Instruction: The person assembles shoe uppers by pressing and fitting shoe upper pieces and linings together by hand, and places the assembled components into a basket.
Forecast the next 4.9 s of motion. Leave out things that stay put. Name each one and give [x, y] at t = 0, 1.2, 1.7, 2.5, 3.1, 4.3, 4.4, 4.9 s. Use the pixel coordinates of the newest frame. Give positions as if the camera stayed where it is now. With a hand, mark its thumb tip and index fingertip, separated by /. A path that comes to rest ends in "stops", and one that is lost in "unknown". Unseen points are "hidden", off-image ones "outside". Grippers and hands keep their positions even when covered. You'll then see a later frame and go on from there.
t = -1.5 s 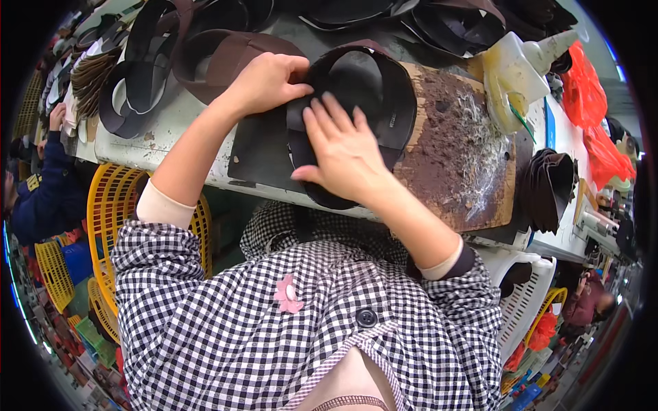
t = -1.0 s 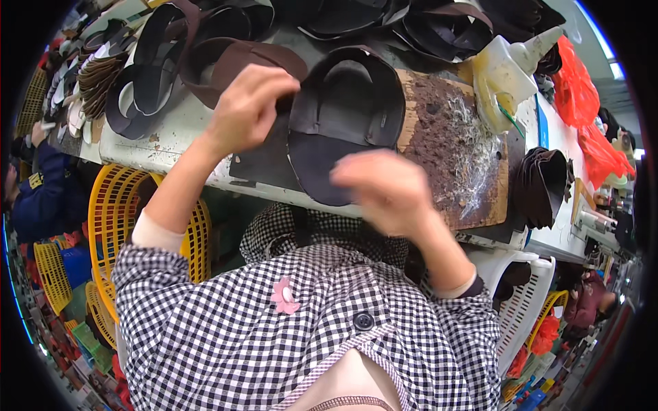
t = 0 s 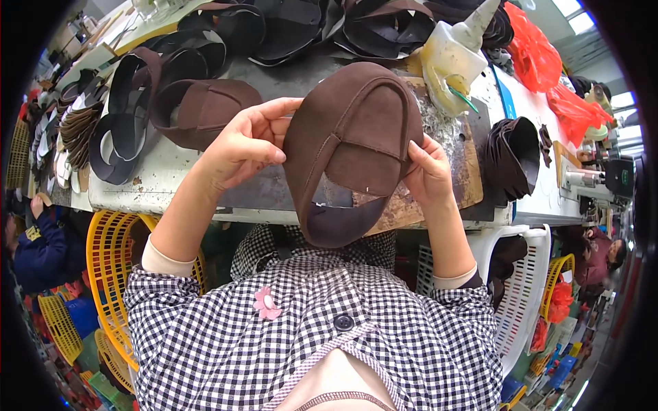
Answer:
brown shoe upper with black lining: [352, 152] [376, 148] [513, 136] [526, 157] stops
brown shoe upper with black lining: [206, 111] [206, 111] [206, 111] [237, 44] [269, 16] [316, 148] [317, 152] [320, 146]
left hand: [279, 158]/[313, 104] [313, 159]/[320, 153] [451, 89]/[471, 90] [248, 76]/[232, 37] [254, 2]/outside [302, 199]/[311, 179] [297, 199]/[302, 185] [299, 169]/[297, 165]
right hand: [416, 144]/[401, 129] [422, 173]/[424, 165] [519, 170]/[519, 165] [524, 161]/[533, 156] [459, 142]/[474, 127] [325, 207]/[325, 185] [325, 207]/[327, 189] [315, 189]/[319, 175]

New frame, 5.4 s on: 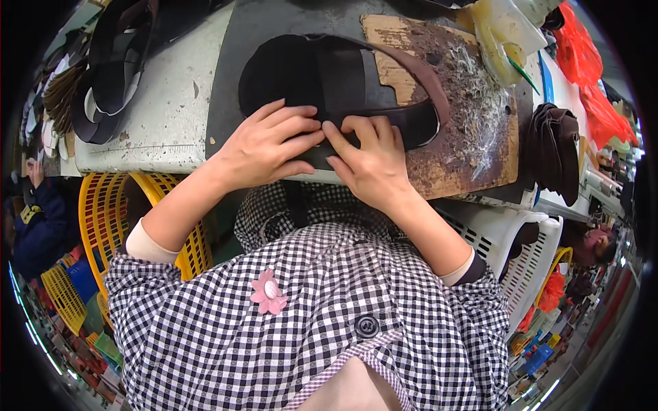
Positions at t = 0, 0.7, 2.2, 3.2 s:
brown shoe upper with black lining: [339, 90] [335, 70] [388, 117] [571, 141]
left hand: [306, 165]/[318, 133] [311, 130]/[314, 81] [354, 37]/[368, 39] outside
right hand: [336, 162]/[331, 129] [382, 98]/[374, 67] [504, 144]/[473, 92] [597, 204]/[604, 181]

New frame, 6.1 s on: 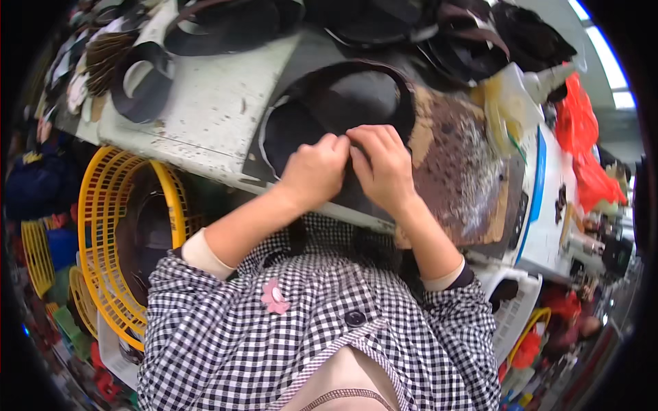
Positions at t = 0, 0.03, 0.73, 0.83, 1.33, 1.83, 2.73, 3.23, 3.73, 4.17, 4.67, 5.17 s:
brown shoe upper with black lining: [334, 113] [334, 122] [338, 137] [340, 134] [324, 138] [346, 117] [336, 116] [385, 120] [387, 144] [365, 169] [558, 205] [538, 205]
brown shoe upper with black lining: [231, 23] [231, 23] [231, 23] [231, 23] [231, 23] [231, 23] [231, 23] [231, 23] [231, 23] [231, 23] [231, 23] [191, 37]
left hand: [336, 169]/[335, 159] [341, 171]/[337, 158] [324, 227]/[351, 168] [330, 229]/[355, 166] [285, 126]/[299, 110] [293, 141]/[308, 116] [279, 121]/[296, 101] [337, 106]/[335, 99] [375, 100]/[375, 100] [371, 61]/[360, 109] [307, 98]/[331, 53] [219, 64]/[220, 52]
right hand: [354, 159]/[354, 141] [356, 159]/[358, 142] [377, 193]/[365, 173] [380, 184]/[371, 164] [287, 183]/[299, 134] [327, 175]/[316, 134] [338, 218]/[334, 185] [495, 152]/[437, 114] [441, 161]/[432, 138] [417, 170]/[402, 143] [537, 221]/[546, 192] [520, 224]/[530, 205]

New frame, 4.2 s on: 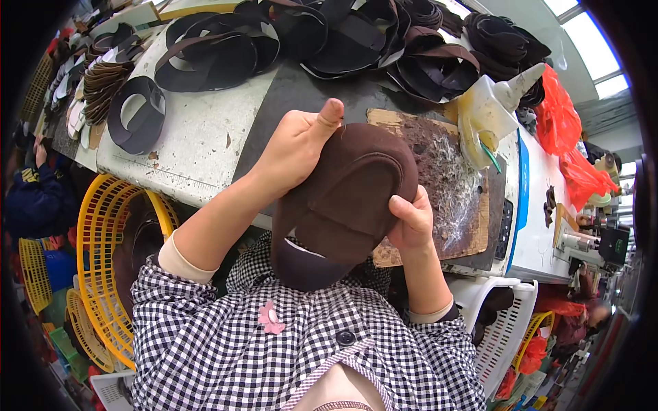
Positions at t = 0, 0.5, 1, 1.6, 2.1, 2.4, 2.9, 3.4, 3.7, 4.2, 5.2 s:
brown shoe upper with black lining: [344, 203] [536, 219] [524, 215] hidden hidden hidden hidden [519, 191] stops
brown shoe upper with black lining: [209, 60] [209, 60] [183, 74] [163, 95] [244, 185] [253, 186] [274, 203] [272, 172] [300, 154] [323, 143] [328, 168]
left hand: [343, 104]/[337, 148] [289, 139]/[309, 94] [209, 99]/[209, 87] [219, 114]/[213, 88] [306, 214]/[299, 203] [345, 209]/[309, 159] [334, 255]/[327, 195] [322, 242]/[316, 182] [335, 231]/[330, 174] [329, 201]/[334, 144] [255, 154]/[263, 136]
right hand: [393, 200]/[379, 175] [519, 235]/[528, 205] [508, 235]/[517, 216] [486, 353]/[500, 339] unknown

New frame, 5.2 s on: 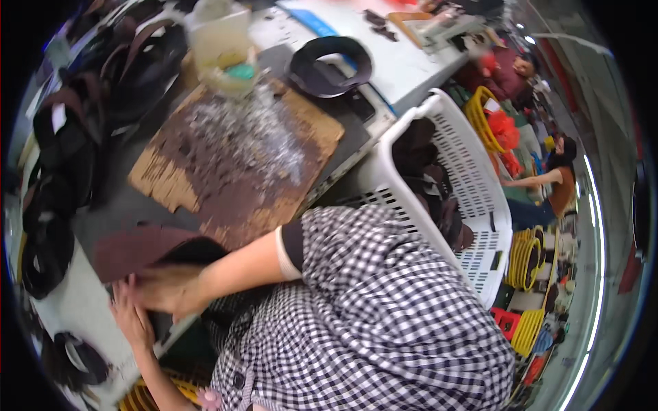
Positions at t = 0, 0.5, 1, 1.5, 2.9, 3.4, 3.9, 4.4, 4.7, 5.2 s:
brown shoe upper with black lining: [164, 262] [153, 277] [187, 224] [337, 63] [349, 87] [349, 87] hidden hidden hidden hidden
brown shoe upper with black lining: hidden [46, 228] [46, 198] [144, 211] [146, 238] [162, 250] [349, 72] [368, 74] stops
brown shoe upper with black lining: hidden hidden hidden [69, 146] hidden [63, 209] [125, 250] [128, 263] [150, 253] [154, 252]
left hand: [134, 296]/[127, 278] [138, 283]/[131, 272] [88, 188]/[84, 173] [168, 266]/[162, 245] [147, 254]/[127, 227] [83, 240]/[77, 227] [167, 310]/[147, 275] [209, 278]/[159, 246] [220, 301]/[178, 257] [223, 311]/[193, 266]
right hand: [174, 324]/[137, 303] [163, 254]/[133, 210] [210, 160]/[191, 134] [372, 76]/[385, 66] [201, 282]/[158, 260] [206, 236]/[183, 221] [374, 96]/[356, 91] [158, 262]/[128, 244] [214, 256]/[183, 249] [228, 261]/[199, 257]

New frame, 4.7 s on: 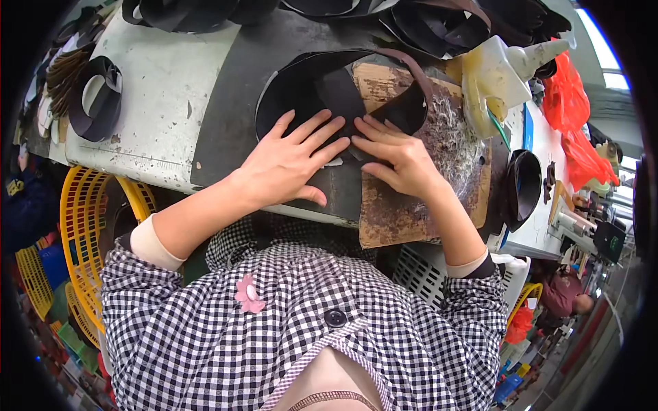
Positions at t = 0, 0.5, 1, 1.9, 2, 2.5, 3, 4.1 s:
brown shoe upper with black lining: [339, 105] [342, 108] [353, 79] [491, 102] [523, 106] [533, 177] [561, 253] hidden
brown shoe upper with black lining: [437, 26] [437, 26] [437, 26] [437, 26] [436, 25] [431, 19] [369, 78] [329, 153]
left hand: [322, 202]/[343, 135] [313, 212]/[344, 155] [308, 73]/[317, 46] [262, 4]/outside [303, 16]/outside [394, 44]/[404, 38] [362, 158]/[383, 120] [301, 221]/[302, 211]
right hand: [366, 170]/[355, 136] [369, 185]/[354, 155] [285, 123]/[305, 75] [434, 115]/[443, 103] [556, 180]/[560, 171] [518, 194]/[523, 191] [394, 158]/[403, 122] [369, 216]/[354, 203]

